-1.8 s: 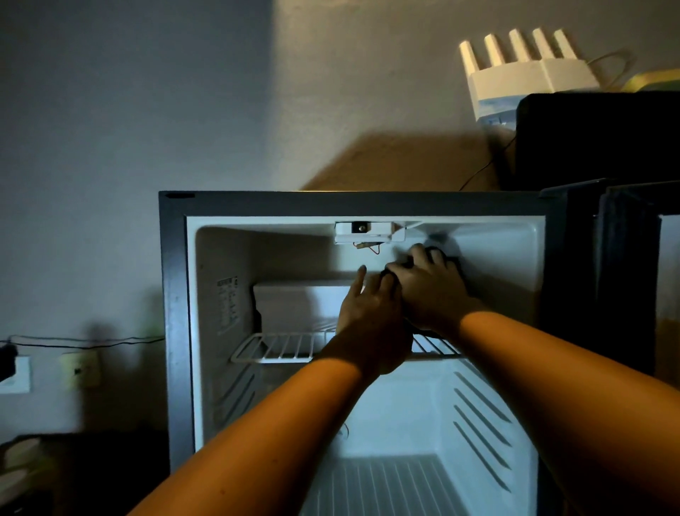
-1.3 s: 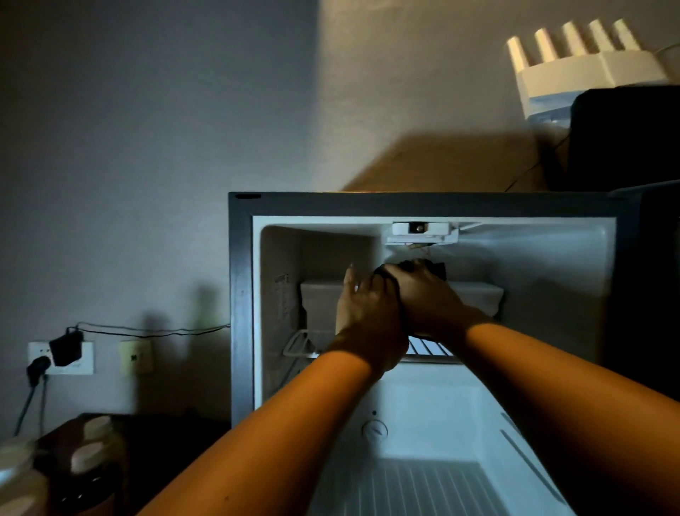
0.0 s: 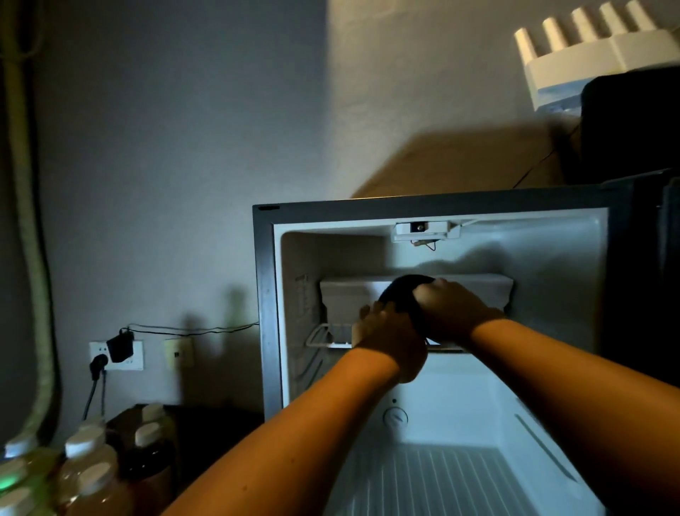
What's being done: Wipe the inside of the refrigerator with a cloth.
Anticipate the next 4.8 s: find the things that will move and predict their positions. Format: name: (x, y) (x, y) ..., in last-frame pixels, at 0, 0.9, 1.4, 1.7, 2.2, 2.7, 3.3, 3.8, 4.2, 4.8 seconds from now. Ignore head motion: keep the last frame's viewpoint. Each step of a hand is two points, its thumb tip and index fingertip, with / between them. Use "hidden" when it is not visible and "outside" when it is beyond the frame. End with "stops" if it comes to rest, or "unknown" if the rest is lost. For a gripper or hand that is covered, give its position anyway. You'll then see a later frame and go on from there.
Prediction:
black cloth: (405, 294) (337, 274) (304, 279) (286, 253) (292, 330) (288, 386) (316, 480) (336, 469) (314, 451) (385, 456)
left hand: (410, 330)/(403, 312) (372, 370)/(370, 321) (340, 358)/(339, 303) (328, 340)/(328, 278) (333, 406)/(333, 341) (332, 470)/(342, 406) outside outside/(339, 505) outside/(337, 482) (353, 493)/(345, 430)
right hand: (402, 301)/(390, 309) (344, 246)/(329, 274) (296, 261)/(285, 267) (275, 258)/(275, 227) (288, 343)/(284, 318) (293, 412)/(279, 384) (328, 494)/(312, 474) (355, 468)/(354, 427) (326, 464)/(320, 427) (411, 442)/(398, 439)

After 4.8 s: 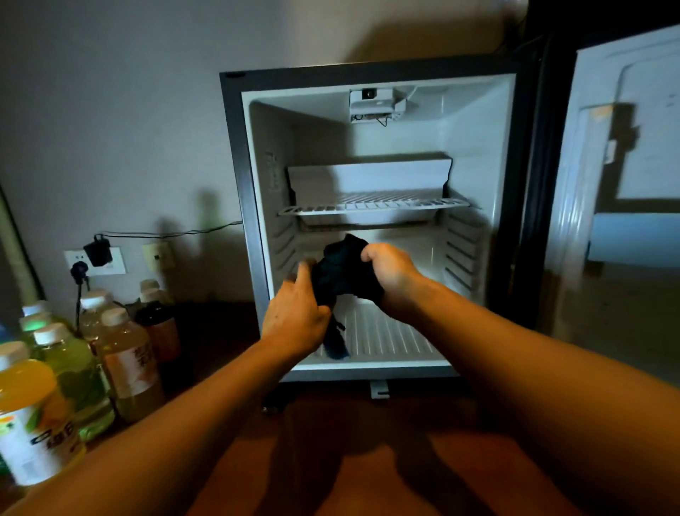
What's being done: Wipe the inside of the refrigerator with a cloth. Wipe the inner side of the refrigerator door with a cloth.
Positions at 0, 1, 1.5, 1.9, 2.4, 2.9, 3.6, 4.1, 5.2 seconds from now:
black cloth: (343, 277) (540, 191) outside outside outside outside outside outside outside
mini refrigerator door: (622, 223) (622, 223) (622, 223) (622, 223) outside outside outside outside outside
left hand: (321, 302)/(313, 265) (560, 209)/(536, 144) outside outside outside outside outside outside outside
right hand: (361, 264)/(352, 264) (557, 188)/(537, 162) outside outside outside outside outside outside outside

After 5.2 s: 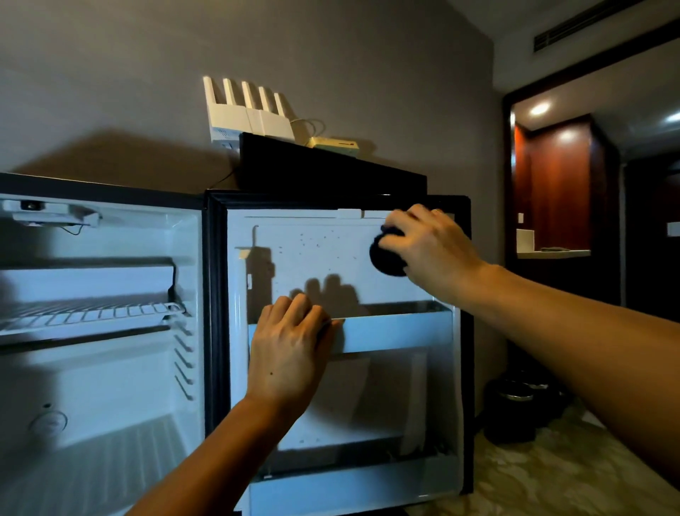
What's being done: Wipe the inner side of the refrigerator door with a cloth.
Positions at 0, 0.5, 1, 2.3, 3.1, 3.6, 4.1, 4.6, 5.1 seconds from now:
black cloth: (388, 253) (379, 251) (383, 253) (342, 296) (320, 294) (292, 298) (309, 301) (306, 295) (406, 288)
left hand: (331, 318)/(318, 327) (330, 318)/(320, 326) (325, 320)/(320, 324) (322, 320)/(321, 322) (280, 340)/(277, 326) (281, 326)/(273, 324) (279, 322)/(268, 325) (283, 324)/(270, 326) (296, 322)/(272, 328)
right hand: (412, 260)/(393, 245) (404, 256)/(386, 245) (411, 258)/(389, 246) (360, 305)/(334, 302) (333, 290)/(312, 284) (303, 300)/(298, 300) (337, 305)/(308, 306) (329, 296)/(303, 292) (417, 299)/(391, 294)

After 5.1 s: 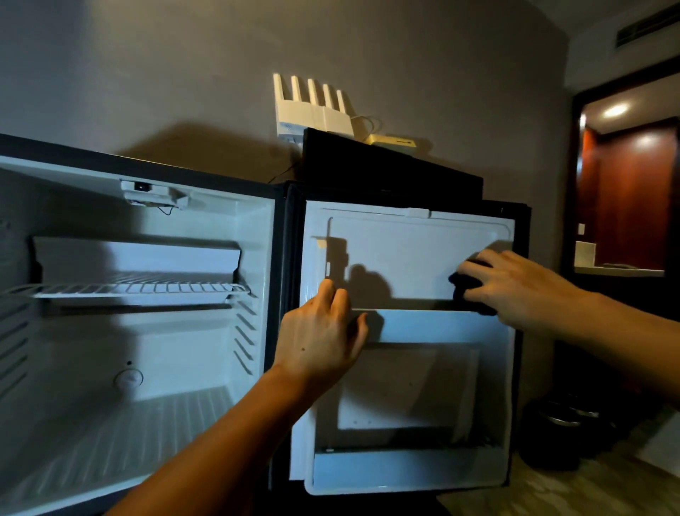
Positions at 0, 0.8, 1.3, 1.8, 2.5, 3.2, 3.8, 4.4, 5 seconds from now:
black cloth: (471, 289) (459, 285) (455, 274) (477, 412) (478, 434) (455, 371) (468, 371) (455, 370) (422, 403)
left hand: (363, 311)/(340, 315) (398, 314)/(380, 327) (405, 328)/(396, 308) (483, 421)/(474, 405) (471, 466)/(463, 426) (420, 462)/(405, 453) (417, 472)/(405, 466) (420, 471)/(406, 467) (408, 473)/(400, 473)
right hand: (483, 302)/(454, 294) (481, 292)/(463, 287) (465, 270)/(454, 250) (466, 382)/(437, 411) (483, 417)/(486, 399) (468, 404)/(449, 381) (480, 382)/(468, 374) (477, 397)/(452, 370) (443, 431)/(426, 415)

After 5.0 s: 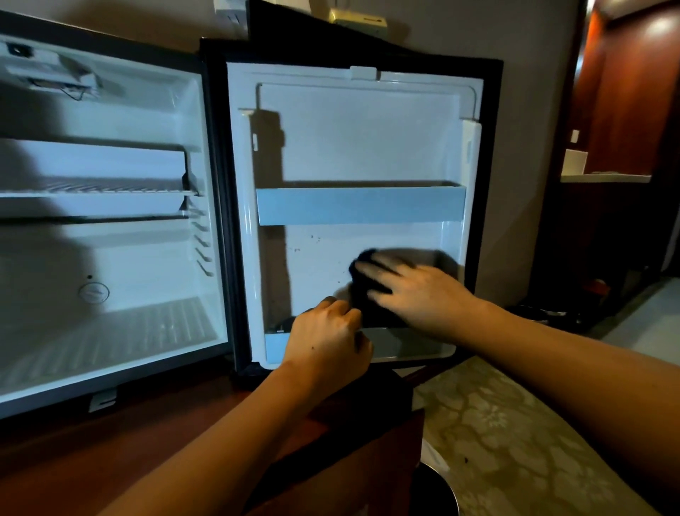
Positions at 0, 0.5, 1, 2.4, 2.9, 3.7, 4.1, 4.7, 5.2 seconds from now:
black cloth: (374, 285) (355, 284) (344, 262) (292, 278) (304, 269) (343, 304) (389, 301) (401, 289) (420, 271)
left hand: (355, 341)/(346, 341) (348, 344)/(347, 344) (346, 346)/(343, 350) (307, 340)/(310, 340) (298, 353)/(304, 353) (300, 354)/(298, 360) (296, 353)/(298, 353) (319, 357)/(325, 336) (389, 364)/(385, 315)
right hand: (394, 308)/(378, 296) (368, 300)/(350, 287) (369, 279)/(338, 257) (314, 292)/(296, 285) (315, 282)/(294, 265) (377, 324)/(374, 322) (410, 301)/(386, 300) (422, 290)/(395, 264) (441, 276)/(415, 248)

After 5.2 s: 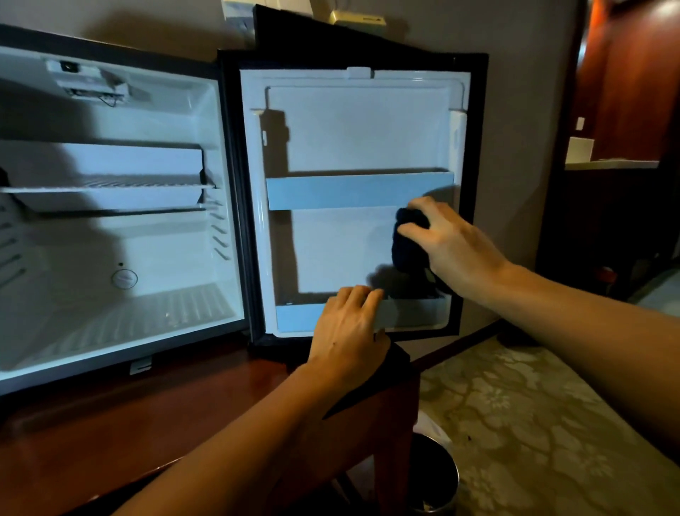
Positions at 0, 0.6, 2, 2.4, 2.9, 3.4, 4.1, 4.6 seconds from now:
black cloth: (411, 247) (383, 260) (309, 317) (316, 315) (379, 312) (436, 302) (415, 266) (431, 264)
left hand: (385, 327)/(382, 286) (360, 279)/(369, 262) (292, 321)/(294, 276) (288, 322)/(288, 279) (285, 317)/(293, 301) (295, 314)/(295, 306) (437, 291)/(404, 235) (444, 271)/(421, 253)
right hand: (430, 250)/(406, 227) (390, 238)/(393, 232) (299, 339)/(289, 331) (318, 324)/(307, 319) (399, 319)/(384, 320) (460, 322)/(452, 318) (406, 261)/(410, 253) (447, 234)/(480, 219)

